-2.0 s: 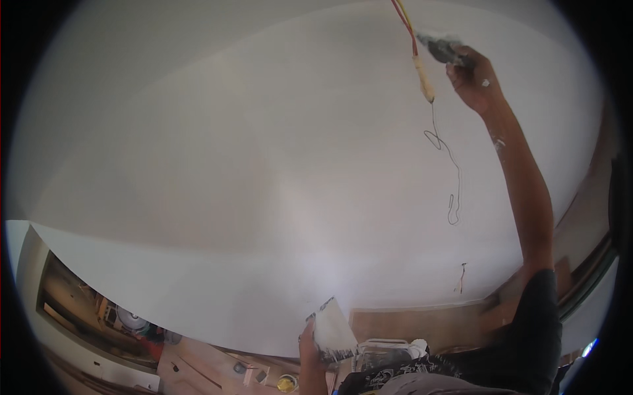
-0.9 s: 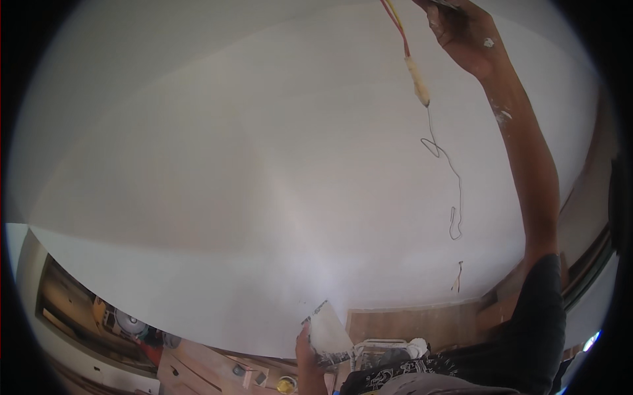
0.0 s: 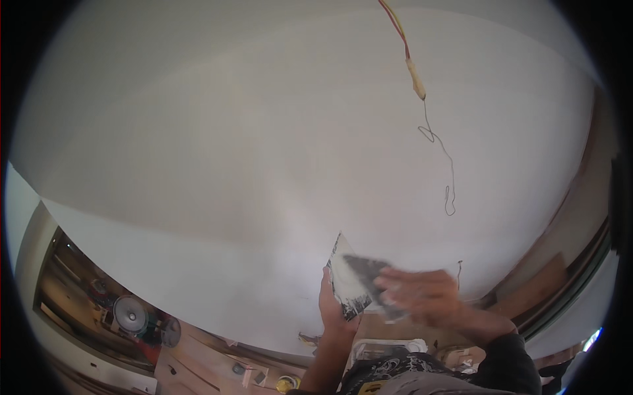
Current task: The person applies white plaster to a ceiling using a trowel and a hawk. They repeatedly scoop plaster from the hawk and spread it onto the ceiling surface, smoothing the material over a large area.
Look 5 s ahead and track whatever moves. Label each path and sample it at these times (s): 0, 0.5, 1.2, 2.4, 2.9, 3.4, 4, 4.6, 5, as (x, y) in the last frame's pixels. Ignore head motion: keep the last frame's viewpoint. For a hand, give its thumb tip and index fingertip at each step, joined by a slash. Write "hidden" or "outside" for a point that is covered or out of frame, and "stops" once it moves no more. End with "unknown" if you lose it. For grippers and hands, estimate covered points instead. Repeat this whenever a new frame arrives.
dark metal plastering blade (trowel): (374, 283) (337, 81) (373, 37) (353, 32) (374, 36) (357, 17) (336, 46) (336, 30) (323, 20)
flat plate with white plaster (hawk): (345, 277) (266, 321) (256, 338) (268, 334) (271, 335) (268, 336) (267, 340) (263, 345) (268, 344)
left hand: (326, 277)/(343, 266) (244, 313)/(254, 302) (244, 327)/(252, 320) (255, 323)/(264, 316) (258, 323)/(267, 316) (256, 327)/(264, 320) (254, 331)/(263, 324) (249, 337)/(258, 330) (256, 343)/(264, 334)
right hand: (405, 297)/(383, 296) (349, 83)/(350, 83) (370, 37)/(373, 35) (360, 32)/(369, 22) (378, 39)/(377, 38) (334, 23)/(355, 14) (335, 48)/(333, 48) (330, 31)/(336, 27) (303, 28)/(319, 15)

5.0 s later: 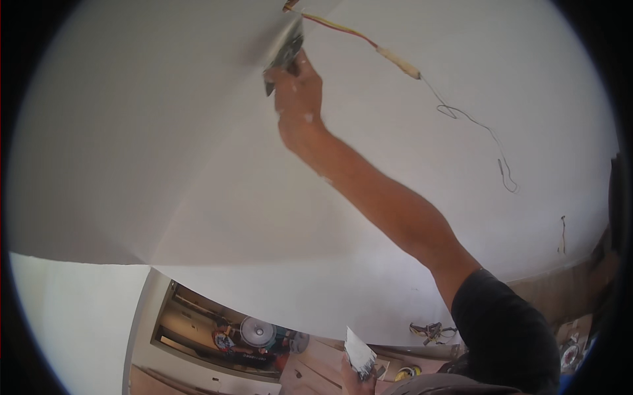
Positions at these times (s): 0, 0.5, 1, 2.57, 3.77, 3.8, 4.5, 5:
dark metal plastering blade (trowel): (283, 52) (228, 68) (52, 189) (361, 62) (96, 185) (80, 200) outside (342, 13)
flat plate with white plaster (hawk): (359, 353) (367, 371) (384, 364) (366, 326) (362, 346) (361, 346) (385, 329) (391, 327)
left hand: (347, 353)/(356, 344) (354, 372)/(361, 360) (362, 363)/(373, 352) (344, 321)/(358, 306) (345, 335)/(363, 327) (344, 335)/(362, 326) (366, 325)/(382, 312) (370, 326)/(385, 313)
right hand: (268, 77)/(277, 47) (203, 125)/(237, 61) (81, 306)/(81, 137) (368, 68)/(374, 58) (51, 196)/(71, 181) (36, 214)/(54, 206) outside (349, 4)/(351, 1)

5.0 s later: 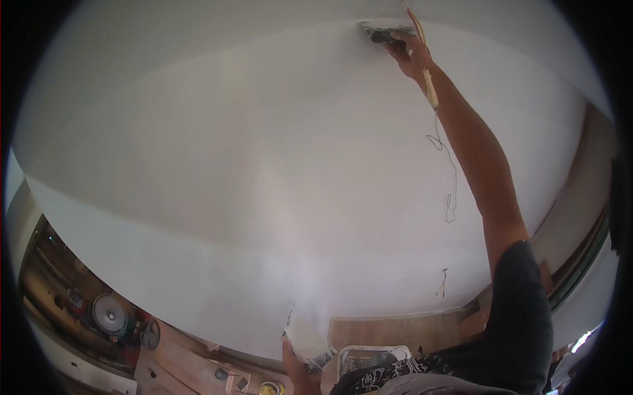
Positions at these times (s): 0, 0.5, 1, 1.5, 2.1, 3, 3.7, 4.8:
dark metal plastering blade (trowel): (387, 33) (406, 6) (500, 29) (429, 31) (460, 19) (447, 77) (408, 276) (453, 45)
flat plate with white plaster (hawk): (309, 340) (310, 339) (309, 343) (314, 345) (313, 343) (315, 344) (347, 278) (313, 284)
left hand: (285, 337)/(300, 324) (285, 337)/(299, 325) (284, 340)/(297, 328) (287, 340)/(305, 327) (286, 340)/(302, 328) (289, 334)/(308, 321) (323, 250)/(345, 254) (291, 256)/(310, 255)
right hand: (402, 33)/(401, 31) (432, 10)/(418, 10) (498, 4)/outside (440, 44)/(438, 37) (468, 9)/(465, 11) (465, 98)/(466, 85) (413, 294)/(400, 290) (463, 63)/(454, 50)

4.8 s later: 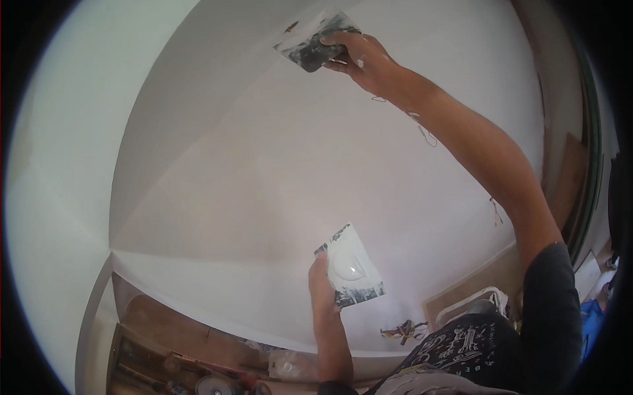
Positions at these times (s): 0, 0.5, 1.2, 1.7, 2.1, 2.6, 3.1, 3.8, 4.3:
dark metal plastering blade (trowel): (316, 40) (310, 30) outside (319, 227) (372, 318) (369, 224) (270, 83) (257, 62) (224, 76)
flat plate with white plaster (hawk): (349, 267) (354, 272) (351, 283) (358, 269) (343, 276) (310, 336) (324, 343) (321, 333) (339, 336)
left hand: (320, 253)/(337, 247) (323, 259)/(340, 252) (322, 262)/(344, 255) (321, 249)/(346, 241) (339, 272)/(351, 257) (286, 335)/(297, 316) (297, 341)/(309, 324) (296, 333)/(306, 318) (313, 333)/(324, 315)
right hand: (329, 47)/(323, 41) (321, 17)/(316, 21) unknown

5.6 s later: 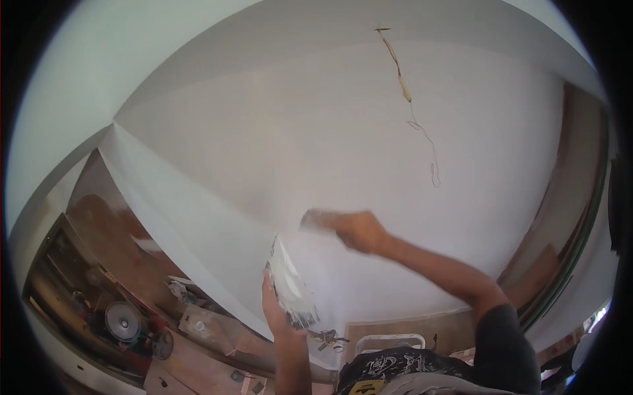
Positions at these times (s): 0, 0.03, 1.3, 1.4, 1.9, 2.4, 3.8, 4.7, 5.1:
dark metal plastering blade (trowel): (319, 220) (332, 202) (281, 44) (257, 39) hidden (221, 54) (322, 28) outside outside
flat plate with white plaster (hawk): (291, 284) (291, 290) (296, 310) (295, 310) (259, 313) (272, 305) (288, 306) (273, 299) (270, 299)
left hand: (265, 275)/(282, 264) (263, 278)/(280, 267) (274, 299)/(293, 292) (272, 297)/(291, 292) (234, 309)/(255, 289) (240, 277)/(274, 274) (264, 295)/(282, 287) (247, 277)/(276, 273) (246, 272)/(273, 267)
right hand: (338, 228)/(317, 216) (338, 214)/(321, 200) (297, 38)/(299, 34) (270, 27)/(277, 25) unknown

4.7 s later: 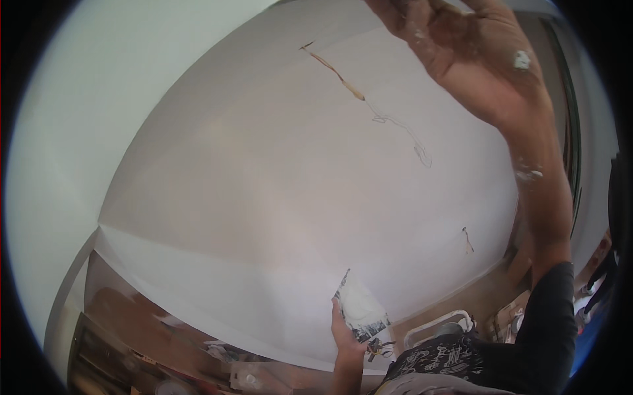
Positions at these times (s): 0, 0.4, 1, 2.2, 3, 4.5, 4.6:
dark metal plastering blade (trowel): (357, 66) (396, 58) (330, 51) (456, 212) (423, 278) (386, 284) (390, 277)
flat plate with white plaster (hawk): (361, 307) (362, 306) (360, 305) (369, 305) (370, 317) (359, 300) (361, 300)
left hand: (335, 300)/(352, 288) (336, 295)/(352, 282) (335, 297)/(349, 287) (345, 293)/(362, 286) (346, 319)/(361, 309) (337, 283)/(353, 285) (342, 281)/(358, 285)
right hand: outside (416, 60)/(409, 61) (350, 48)/(345, 47) (461, 229)/(459, 217) (430, 293)/(422, 293) (400, 287)/(383, 285) (401, 285)/(384, 285)

